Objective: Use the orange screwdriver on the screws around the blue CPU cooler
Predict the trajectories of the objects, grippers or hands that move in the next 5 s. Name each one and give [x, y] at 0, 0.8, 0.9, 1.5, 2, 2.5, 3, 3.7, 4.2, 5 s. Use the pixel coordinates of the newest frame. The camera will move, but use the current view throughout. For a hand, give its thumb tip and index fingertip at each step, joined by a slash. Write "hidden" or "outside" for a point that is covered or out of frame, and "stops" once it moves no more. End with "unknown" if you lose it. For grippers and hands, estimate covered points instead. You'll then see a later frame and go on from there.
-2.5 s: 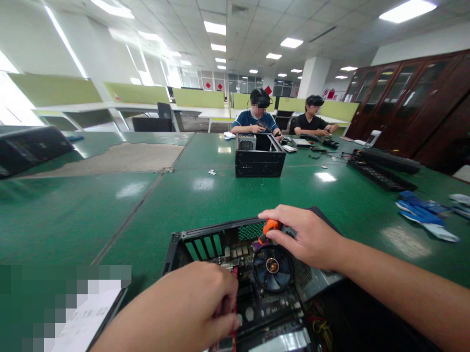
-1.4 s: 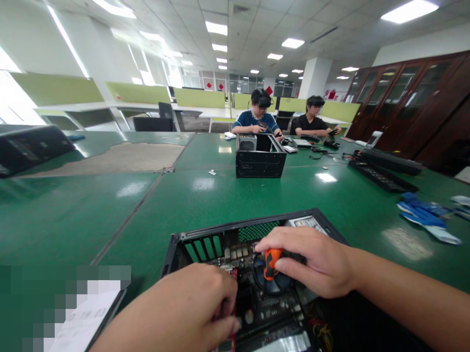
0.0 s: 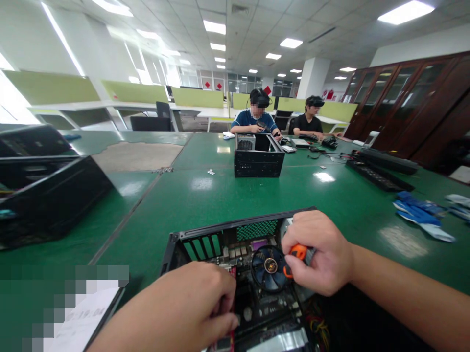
orange and black screwdriver: [295, 259] [298, 254] [298, 254] [298, 254] [274, 238] [269, 233] [269, 233] [268, 233] [271, 253] [270, 259]
right hand: [286, 259]/[290, 264] [288, 257]/[294, 264] [289, 258]/[297, 265] [297, 267]/[288, 261] [271, 243]/[278, 234] [267, 235]/[265, 228] [262, 238]/[268, 228] [269, 235]/[255, 225] [270, 253]/[254, 243] [270, 261]/[250, 249]

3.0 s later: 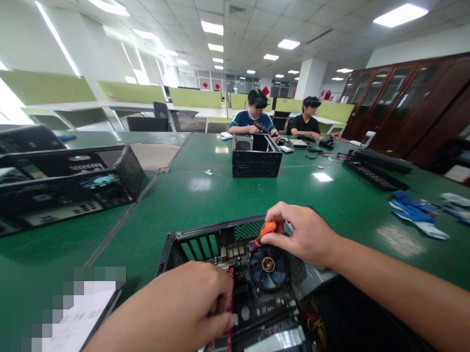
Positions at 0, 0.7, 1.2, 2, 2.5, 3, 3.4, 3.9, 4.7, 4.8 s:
orange and black screwdriver: [266, 233] [265, 232] [268, 252] [267, 258] [268, 260] [292, 243] [292, 248] [289, 246] stops
right hand: [259, 238]/[265, 227] [266, 235]/[252, 225] [267, 252]/[251, 243] [266, 260]/[246, 248] [257, 278]/[249, 253] [287, 250]/[289, 254] [286, 250]/[289, 258] [272, 249]/[268, 252] [289, 261]/[260, 246] [291, 262]/[261, 246]

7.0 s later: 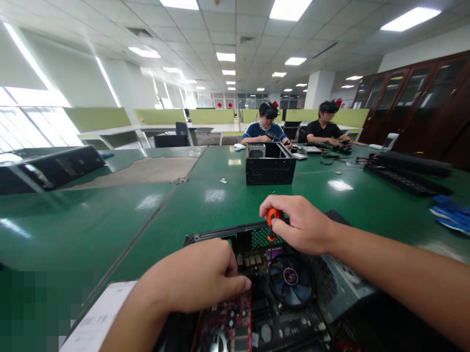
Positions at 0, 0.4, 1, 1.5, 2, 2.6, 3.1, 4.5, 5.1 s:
orange and black screwdriver: [272, 224] [271, 226] [272, 226] [271, 225] [282, 257] [278, 258] [287, 260] [310, 239] [313, 245]
left hand: [244, 287]/[217, 301] [245, 292]/[219, 303] [248, 287]/[219, 299] [248, 290]/[221, 305] [249, 291]/[219, 301] [250, 288]/[221, 300] [250, 288]/[221, 300] [250, 284]/[228, 299] [252, 285]/[229, 297]
right hand: [271, 224]/[263, 223] [271, 226]/[262, 226] [258, 223]/[256, 220] [260, 225]/[262, 223] [275, 258]/[279, 263] [269, 263]/[270, 265] [288, 272]/[269, 259] [313, 252]/[312, 244] [317, 258]/[315, 265]

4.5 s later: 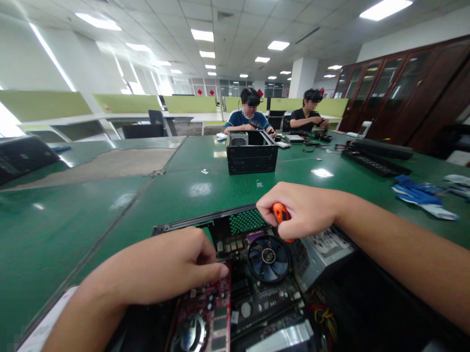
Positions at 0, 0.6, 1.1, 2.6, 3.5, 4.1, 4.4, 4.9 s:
orange and black screwdriver: [283, 221] [286, 227] [296, 228] [253, 211] [248, 214] [251, 230] [250, 235] [257, 243]
left hand: [226, 271]/[203, 289] [227, 272]/[204, 287] [230, 272]/[205, 287] [225, 274]/[197, 290] [222, 273]/[198, 288] [222, 276]/[196, 289] [215, 273]/[195, 293] [217, 275]/[194, 294]
right hand: [285, 233]/[284, 225] [290, 239]/[287, 246] [285, 235]/[295, 239] [241, 211]/[248, 214] [242, 222]/[247, 212] [249, 230]/[233, 228] [248, 235]/[233, 234] [234, 292]/[260, 240]

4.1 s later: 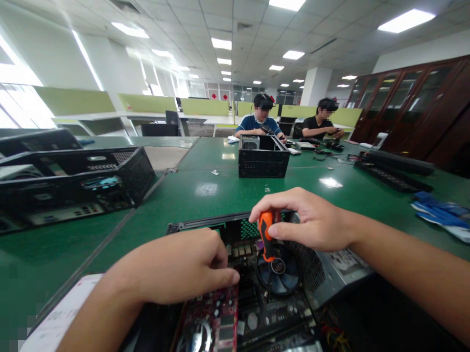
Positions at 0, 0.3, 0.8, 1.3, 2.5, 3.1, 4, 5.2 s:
orange and black screwdriver: [267, 236] [264, 240] [274, 250] [266, 211] [263, 219] [262, 218] [261, 238] [275, 248]
right hand: [265, 235]/[249, 232] [264, 240]/[247, 238] [252, 299]/[276, 246] [257, 213]/[247, 204] [254, 218]/[246, 214] [256, 219]/[258, 215] [255, 231]/[246, 232] [260, 258]/[265, 256]

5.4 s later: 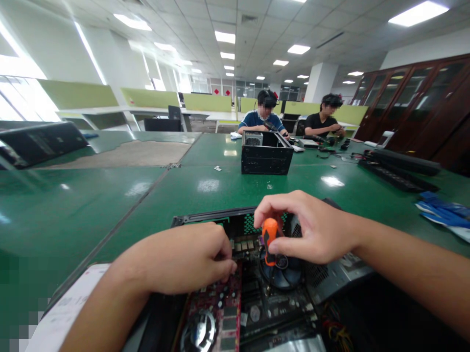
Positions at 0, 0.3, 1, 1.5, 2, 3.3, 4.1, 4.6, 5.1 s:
orange and black screwdriver: [270, 242] [271, 241] [301, 234] [296, 238] [297, 240] [277, 213] [274, 217] [277, 213] [278, 214]
right hand: [266, 252]/[258, 238] [267, 249]/[261, 245] [297, 251]/[304, 246] [294, 257]/[299, 250] [295, 258]/[300, 253] [276, 218]/[266, 203] [272, 219]/[260, 206] [273, 215]/[262, 199] [273, 215]/[262, 198]

